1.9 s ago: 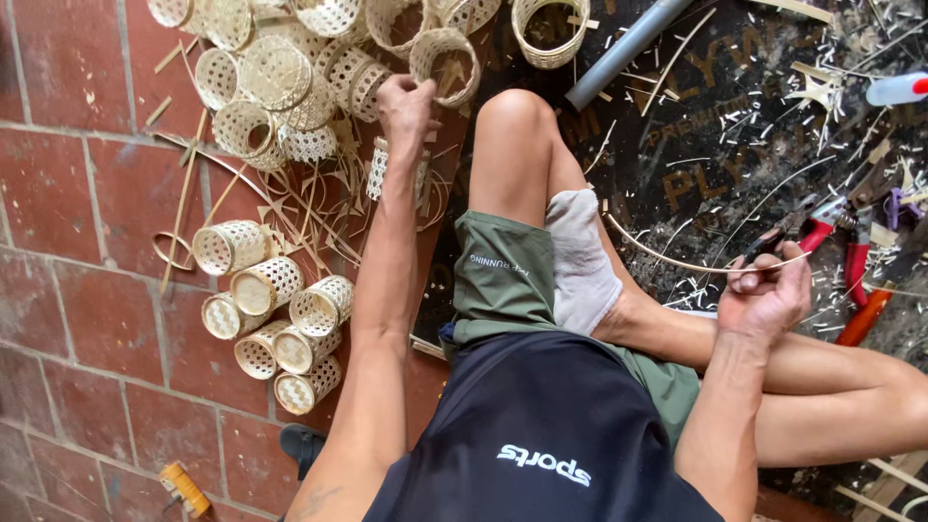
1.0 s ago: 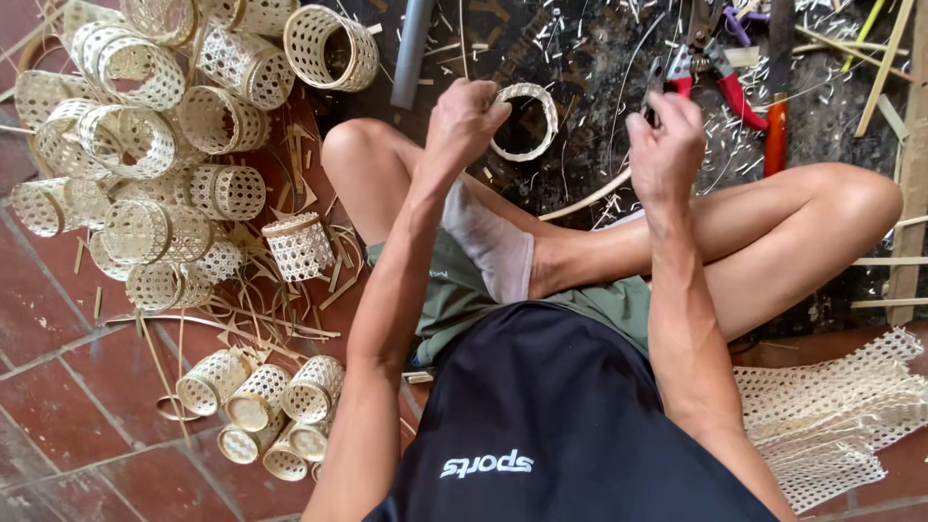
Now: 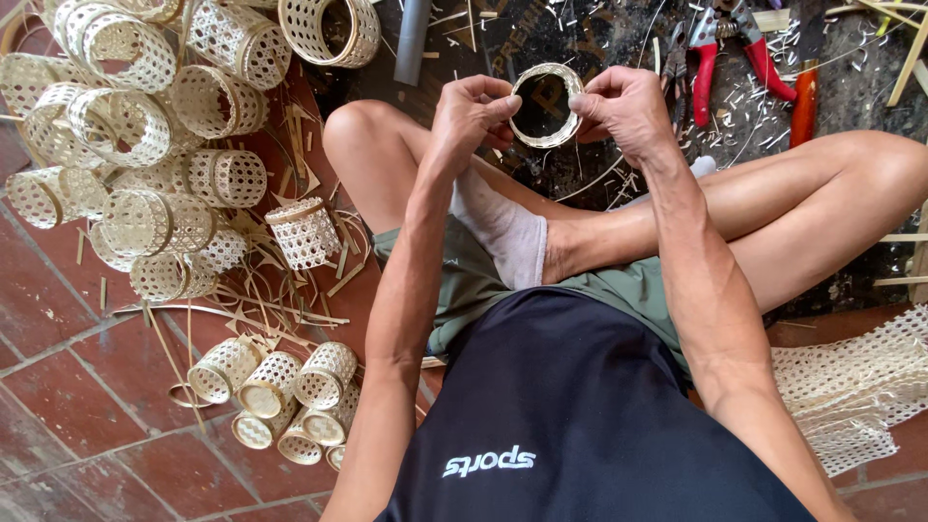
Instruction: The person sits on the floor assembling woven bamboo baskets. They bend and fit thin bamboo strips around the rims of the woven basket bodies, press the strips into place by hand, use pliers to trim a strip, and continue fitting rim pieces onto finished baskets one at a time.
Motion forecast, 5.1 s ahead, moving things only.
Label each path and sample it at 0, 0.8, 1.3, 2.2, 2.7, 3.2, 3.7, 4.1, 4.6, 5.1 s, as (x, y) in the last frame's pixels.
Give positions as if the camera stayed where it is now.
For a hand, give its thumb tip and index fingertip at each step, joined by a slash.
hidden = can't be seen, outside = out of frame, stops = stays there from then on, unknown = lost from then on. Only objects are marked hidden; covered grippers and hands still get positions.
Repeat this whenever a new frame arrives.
woven bamboo basket body: (545, 106) (562, 108) (562, 108) (562, 108) (562, 108) (562, 108) (562, 108) (562, 108) (570, 101) (575, 96)
thin bamboo strip: (606, 173) (606, 173) (591, 224) (775, 170) (790, 125) (838, 68) (742, 73) (655, 52) outside outside
left hand: (517, 96)/(515, 97) (493, 148)/(490, 135) (489, 155)/(487, 144) (531, 105)/(527, 82) (543, 66)/(534, 45) (530, 120)/(544, 103) (504, 131)/(521, 106) (551, 180)/(555, 164) (561, 142)/(577, 120) (566, 135)/(579, 116)
right hand: (571, 93)/(580, 94) (682, 18)/(675, 29) (657, 34)/(647, 49) (842, 94)/(826, 92) (881, 110)/(863, 86) (839, 94)/(821, 73) (786, 80)/(764, 65) (675, 120)/(664, 122) (609, 151)/(603, 132) (604, 142)/(601, 127)

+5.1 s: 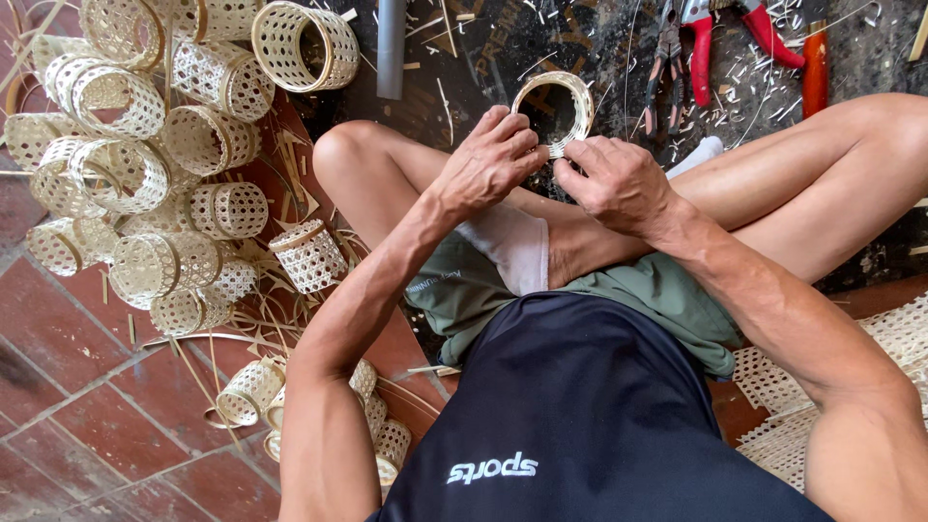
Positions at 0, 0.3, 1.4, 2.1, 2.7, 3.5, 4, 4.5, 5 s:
woven bamboo basket body: (554, 113) (547, 111) (539, 104) (542, 103) (557, 100) (526, 107) (596, 89) (620, 143) (600, 140)
thin bamboo strip: (552, 78) (543, 77) (516, 70) (528, 66) (580, 65) hidden hidden hidden (652, 121)
left hand: (534, 172)/(545, 152) (522, 172)/(533, 156) (504, 167)/(506, 153) (520, 150)/(523, 138) (572, 159)/(578, 134) (453, 71)/(451, 45) (447, 105)/(470, 89) (521, 175)/(540, 144) (508, 168)/(522, 150)
right hand: (570, 179)/(565, 164) (551, 161)/(548, 143) (532, 140)/(528, 137) (545, 139)/(549, 130) (596, 142)/(594, 116) (482, 166)/(491, 50) (586, 121)/(575, 36) (696, 158)/(639, 73) (657, 166)/(622, 63)

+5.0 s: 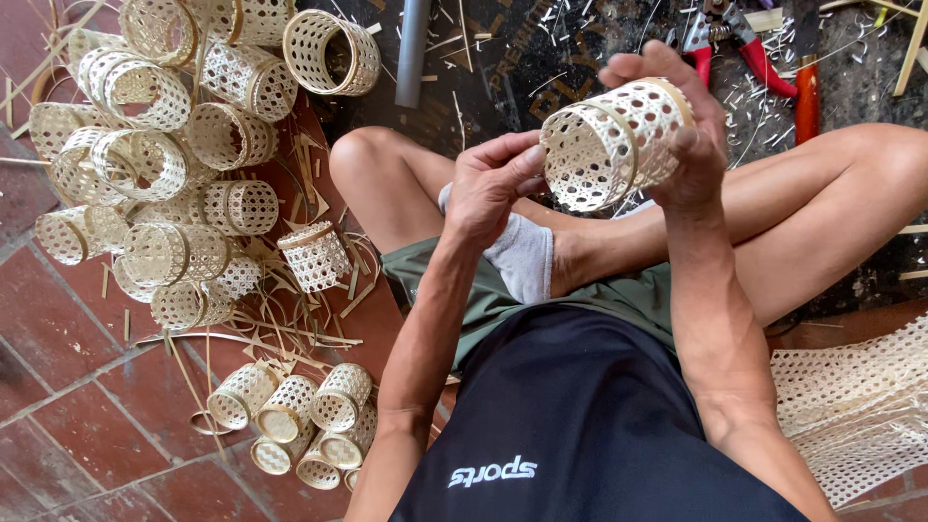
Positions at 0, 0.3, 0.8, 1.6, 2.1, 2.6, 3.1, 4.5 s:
woven bamboo basket body: (615, 145) (581, 150) (539, 178) (581, 107) (585, 121) (589, 121) (551, 112) (601, 342)
thin bamboo strip: (676, 104) (624, 128) (492, 191) (579, 67) (587, 87) (586, 91) (541, 93) (578, 297)
left hand: (535, 152)/(548, 136) (518, 148)/(525, 133) (535, 163)/(534, 148) (499, 97)/(497, 78) (563, 122)/(542, 94) (555, 177)/(550, 171) (542, 144)/(545, 126) (521, 335)/(537, 307)
right hand: (682, 138)/(649, 50) (622, 182)/(641, 50) (638, 192)/(635, 131) (608, 132)/(609, 127) (607, 159)/(607, 139) (633, 123)/(618, 110) (597, 89)/(578, 91) (639, 292)/(624, 253)

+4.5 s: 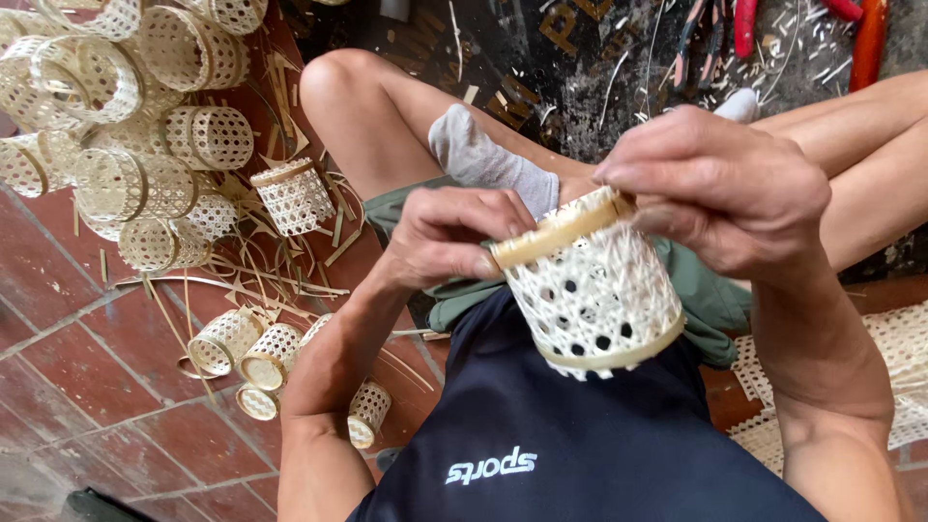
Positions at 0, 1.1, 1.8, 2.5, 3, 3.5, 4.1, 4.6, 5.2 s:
woven bamboo basket body: (587, 287) (569, 269) (562, 299) (543, 323) (543, 332) (539, 312) (546, 277) (588, 48) (590, 92)
thin bamboo strip: (563, 229) (574, 215) (565, 244) (534, 323) (537, 333) (522, 263) (526, 250) (588, 6) (591, 98)
left hand: (488, 277)/(511, 242) (571, 324)/(567, 227) (562, 384)/(545, 244) (511, 359)/(514, 344) (512, 373)/(535, 350) (533, 285)/(542, 291) (540, 269)/(518, 267) (624, 107)/(612, 92) (583, 20)/(581, 23)
right hand: (644, 221)/(629, 168) (616, 337)/(603, 190) (607, 368)/(587, 251) (601, 378)/(567, 328) (595, 383)/(562, 309) (604, 370)/(548, 243) (595, 350)/(544, 230) (642, 36)/(642, 17) (605, 42)/(610, 45)

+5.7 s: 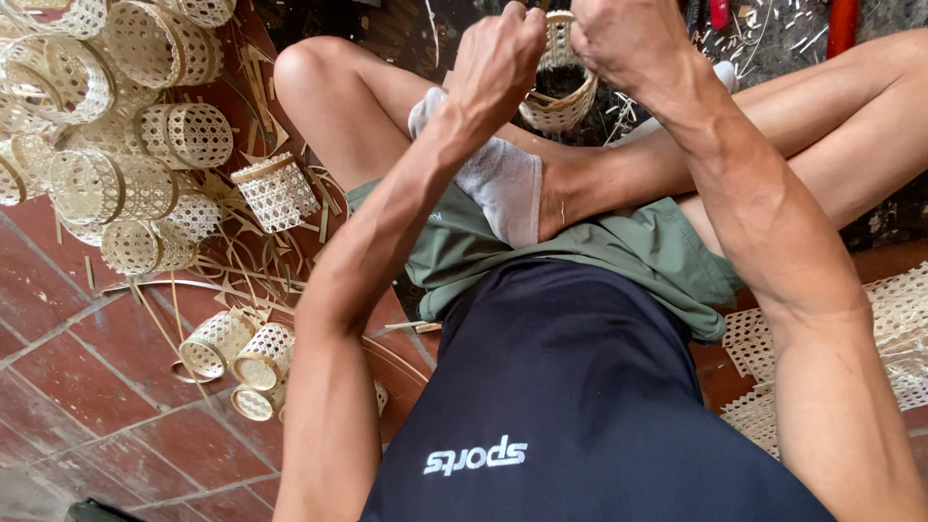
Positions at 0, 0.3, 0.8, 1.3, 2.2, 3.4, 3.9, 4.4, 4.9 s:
woven bamboo basket body: (558, 75) (558, 57) (560, 63) (568, 60) (570, 43) (522, 185) (522, 148) (535, 143) (548, 195)
thin bamboo strip: (558, 100) (557, 96) (559, 101) (571, 97) (568, 2) (519, 166) (530, 160) (544, 146) (549, 185)
left hand: (530, 18)/(527, 23) (533, 14)/(524, 5) (545, 27)/(538, 26) (535, 41)/(551, 4) (580, 90)/(581, 78) (504, 245)/(513, 216) (511, 180)/(518, 142) (525, 162)/(530, 128) (513, 244)/(522, 229)
right hand: (574, 23)/(587, 27) (567, 27)/(573, 18) (565, 26)/(566, 17) (593, 47)/(599, 47) (597, 78)/(609, 57) (550, 226)/(564, 213) (558, 157)/(545, 138) (564, 134)/(566, 122) (570, 246)/(579, 229)

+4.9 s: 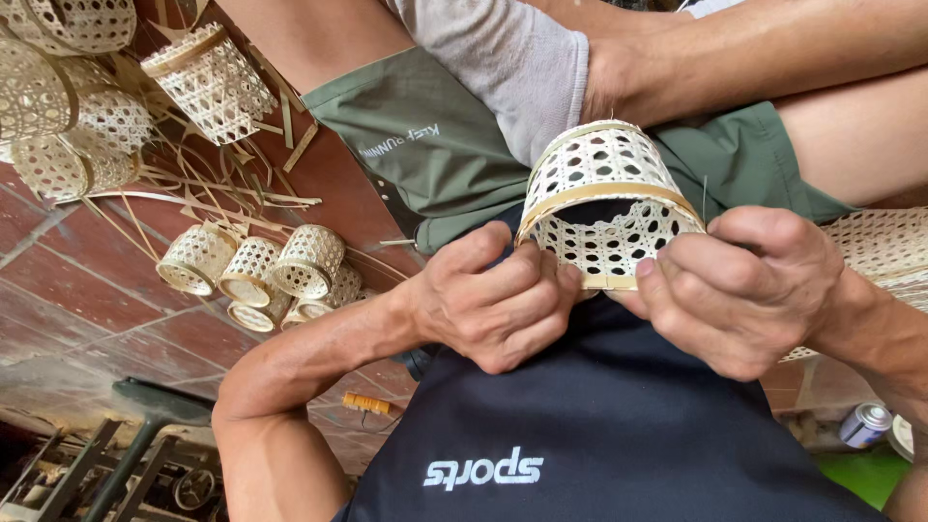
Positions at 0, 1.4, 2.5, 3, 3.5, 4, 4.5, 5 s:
woven bamboo basket body: (606, 207) (613, 198) (608, 163) (610, 161) (553, 92) (539, 156) (547, 155) (530, 146)
thin bamboo strip: (609, 191) (613, 195) (596, 106) (602, 105) (541, 39) (523, 82) (537, 72) (530, 56)
left hand: (550, 278)/(566, 268) (551, 286)/(574, 262) (529, 243)/(558, 210) (544, 227)/(556, 198) (547, 213)/(552, 199) (517, 124)/(476, 53) (489, 107)/(494, 74) (463, 122)/(472, 46)
right hand: (630, 282)/(648, 263) (654, 298)/(648, 270) (615, 242)/(620, 223) (618, 238)/(636, 239) (683, 189)/(702, 146) (615, 102)/(617, 100) (563, 78)/(613, 94) (580, 122)/(608, 56)

